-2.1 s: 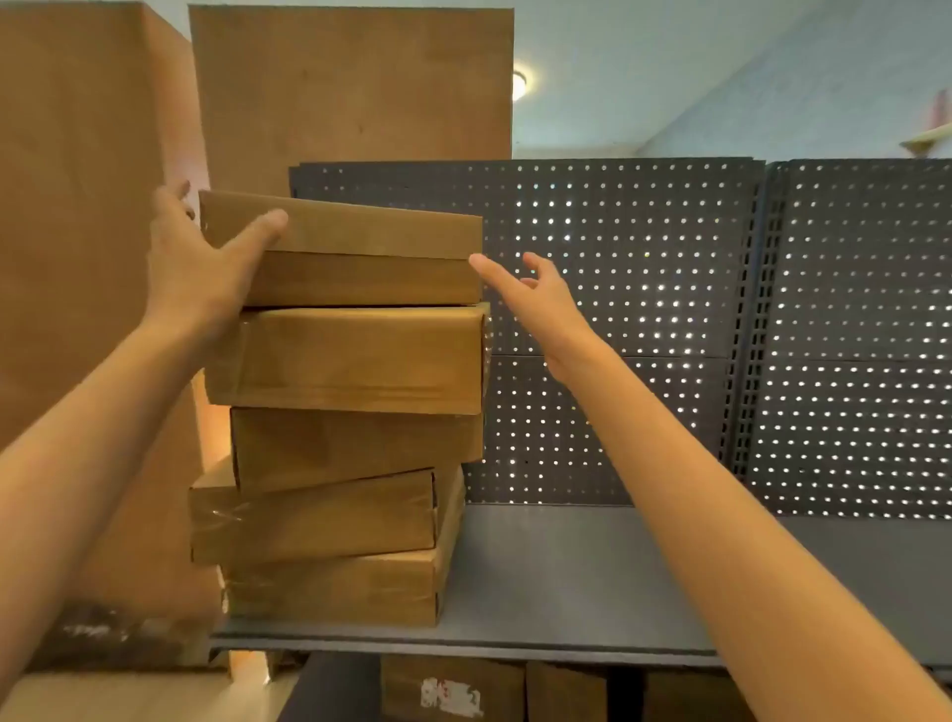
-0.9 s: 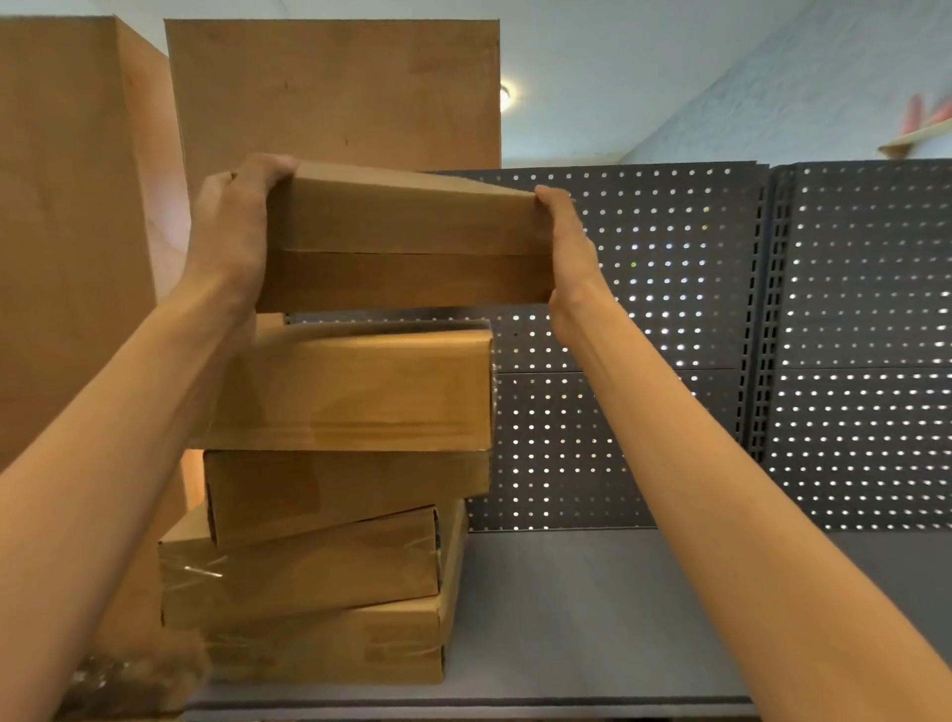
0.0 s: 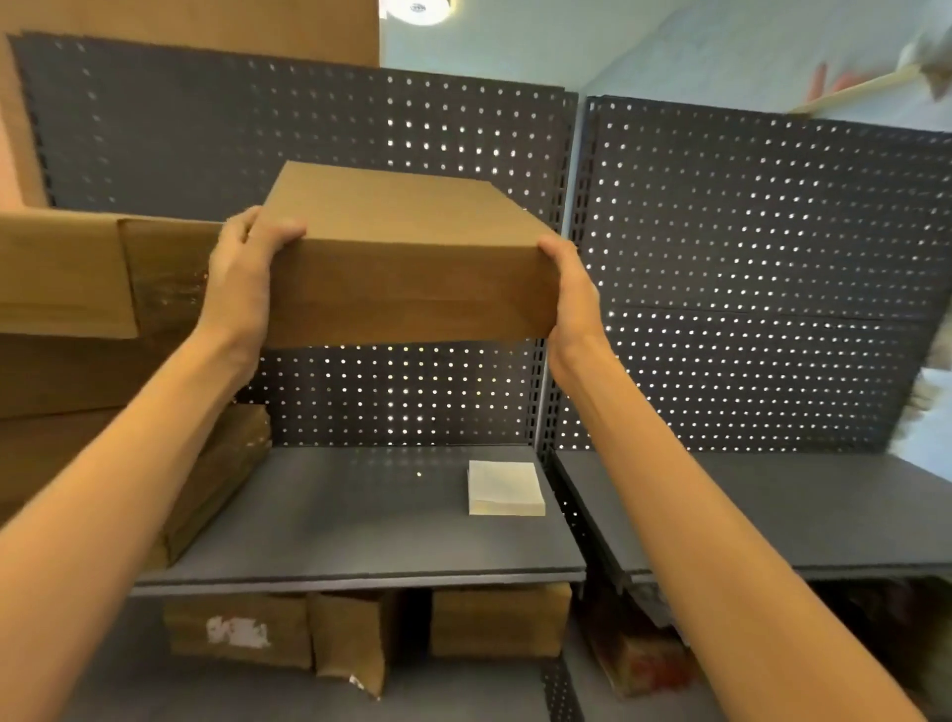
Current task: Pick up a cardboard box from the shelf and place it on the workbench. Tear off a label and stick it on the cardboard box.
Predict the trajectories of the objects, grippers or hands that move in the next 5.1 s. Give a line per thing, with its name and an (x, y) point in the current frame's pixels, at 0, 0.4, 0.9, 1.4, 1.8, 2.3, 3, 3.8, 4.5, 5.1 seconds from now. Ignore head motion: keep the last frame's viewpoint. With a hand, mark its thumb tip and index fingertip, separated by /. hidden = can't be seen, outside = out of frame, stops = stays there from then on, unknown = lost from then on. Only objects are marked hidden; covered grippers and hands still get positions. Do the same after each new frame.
flat brown cardboard box: (409, 256) (395, 400) (362, 477) (367, 474) (373, 472) (381, 468) stops
white printed shipping label: (504, 484) (504, 484) (504, 484) (504, 484) (504, 484) (504, 484) (504, 484) (517, 467) (537, 403) (530, 397)
left hand: (293, 207)/(290, 206) (293, 389)/(286, 359) (273, 483)/(266, 451) (284, 477)/(281, 449) (292, 479)/(295, 447) (352, 438)/(341, 411) (480, 431)/(476, 414) (504, 432)/(498, 416) (514, 418)/(522, 415) (506, 402)/(519, 405)
right hand: (535, 233)/(520, 252) (496, 392)/(491, 395) (451, 483)/(461, 473) (459, 480)/(470, 473) (469, 480)/(481, 472) (510, 456)/(522, 442) (507, 494)/(513, 459) (524, 467)/(522, 479) (551, 380)/(548, 391) (498, 438)/(508, 420)

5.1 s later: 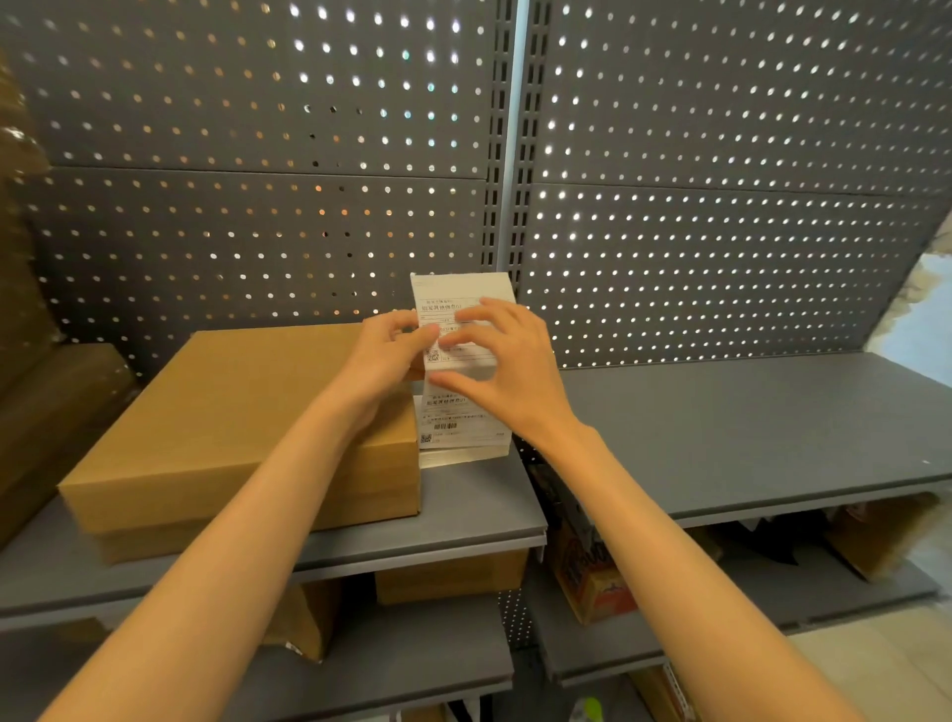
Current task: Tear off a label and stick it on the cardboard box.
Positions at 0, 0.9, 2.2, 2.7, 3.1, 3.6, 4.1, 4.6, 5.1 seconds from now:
white printed shipping label: (464, 317) (468, 328) (464, 363) (467, 361) (468, 359) (468, 322) (473, 315) (490, 295) (525, 275)
left hand: (438, 323)/(456, 326) (445, 375)/(466, 347) (451, 361)/(470, 364) (457, 364)/(474, 368) (462, 346)/(472, 354) (444, 354)/(446, 363) (431, 355)/(432, 369) (414, 357)/(403, 369) (411, 354)/(399, 359)
right hand: (427, 374)/(442, 347) (430, 363)/(447, 339) (443, 341)/(446, 351) (455, 343)/(449, 350) (456, 337)/(449, 342) (487, 304)/(480, 314) (522, 280)/(509, 287) (560, 263)/(547, 270) (597, 248)/(584, 252)

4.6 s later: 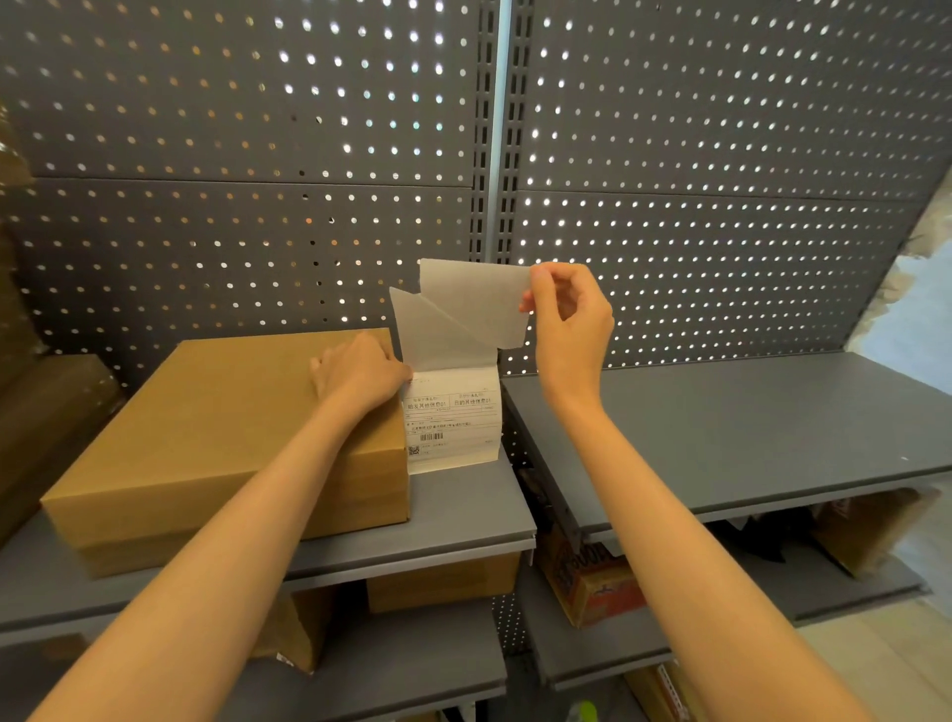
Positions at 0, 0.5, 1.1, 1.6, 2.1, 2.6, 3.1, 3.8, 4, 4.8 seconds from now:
white printed shipping label: (474, 302) (505, 283) (534, 268) (497, 327) (430, 340) (352, 326) (300, 309) (298, 304) (291, 302) (272, 333)
left hand: (402, 364)/(392, 376) (400, 360)/(388, 366) (390, 359)/(389, 360) (429, 288)/(444, 300) (390, 313)/(403, 304) (287, 282)/(309, 285) (228, 266)/(249, 265) (232, 264)/(235, 261) (225, 261)/(227, 261) (211, 294)/(211, 295)
right hand: (544, 269)/(531, 277) (579, 255)/(567, 258) (618, 248)/(607, 250) (556, 246)/(566, 263) (472, 285)/(475, 274) (403, 284)/(406, 270) (353, 267)/(355, 250) (352, 287)/(351, 256) (348, 290)/(345, 253) (331, 323)/(323, 289)

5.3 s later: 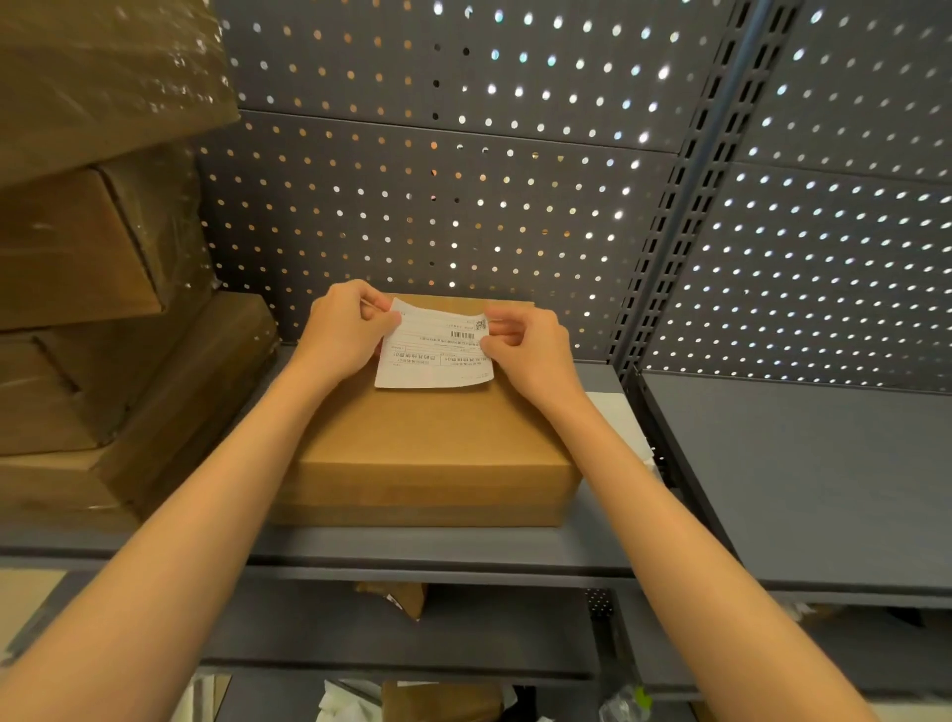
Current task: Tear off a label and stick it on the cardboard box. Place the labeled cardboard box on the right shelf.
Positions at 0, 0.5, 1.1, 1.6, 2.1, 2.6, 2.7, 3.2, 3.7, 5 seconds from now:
left hand: (396, 307)/(392, 304) (398, 317)/(393, 319) (390, 313)/(367, 282) (421, 343)/(423, 313) (428, 357)/(434, 316) (401, 360)/(398, 321) (413, 366)/(414, 321) (417, 383)/(418, 340) (430, 404)/(435, 354) (337, 374)/(332, 380)
right hand: (492, 339)/(480, 315) (498, 349)/(496, 359) (498, 308)/(487, 320) (427, 340)/(437, 327) (423, 356)/(432, 326) (466, 359)/(480, 333) (443, 362)/(457, 331) (447, 392)/(471, 355) (429, 409)/(442, 363) (514, 388)/(525, 382)

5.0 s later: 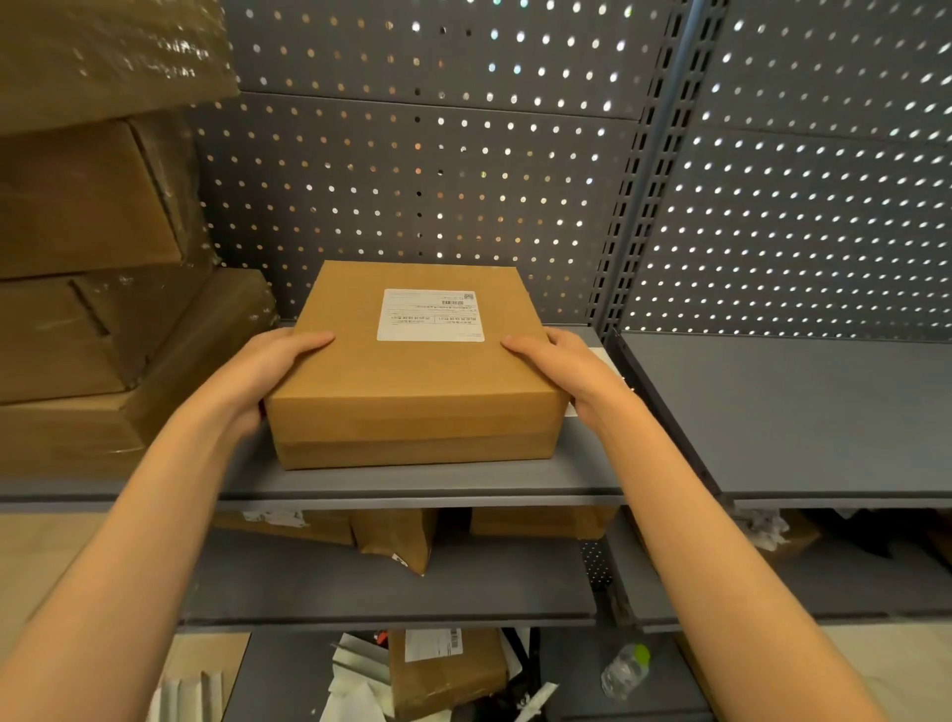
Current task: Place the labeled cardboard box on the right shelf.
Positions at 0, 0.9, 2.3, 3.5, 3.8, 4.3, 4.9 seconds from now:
flat brown cardboard box: (419, 362) (536, 301) outside outside outside outside outside
white printed shipping label: (430, 316) (555, 244) outside outside outside outside outside
left hand: (339, 327)/(333, 338) (438, 260)/(426, 253) outside/(946, 288) outside outside outside outside
right hand: (501, 333)/(511, 333) (648, 283)/(645, 274) outside outside outside outside outside

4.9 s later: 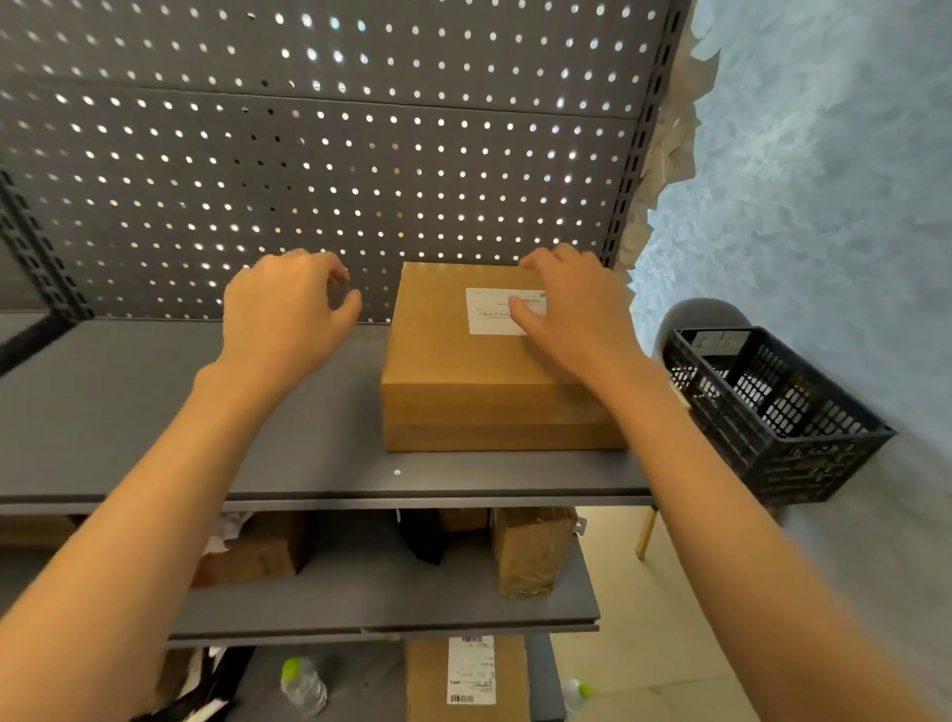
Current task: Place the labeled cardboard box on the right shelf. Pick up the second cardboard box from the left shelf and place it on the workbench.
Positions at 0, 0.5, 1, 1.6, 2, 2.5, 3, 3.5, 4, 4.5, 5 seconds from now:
left hand: (352, 279)/(339, 267) outside outside unknown
right hand: (510, 287)/(524, 260) (181, 266)/(202, 235) outside outside unknown

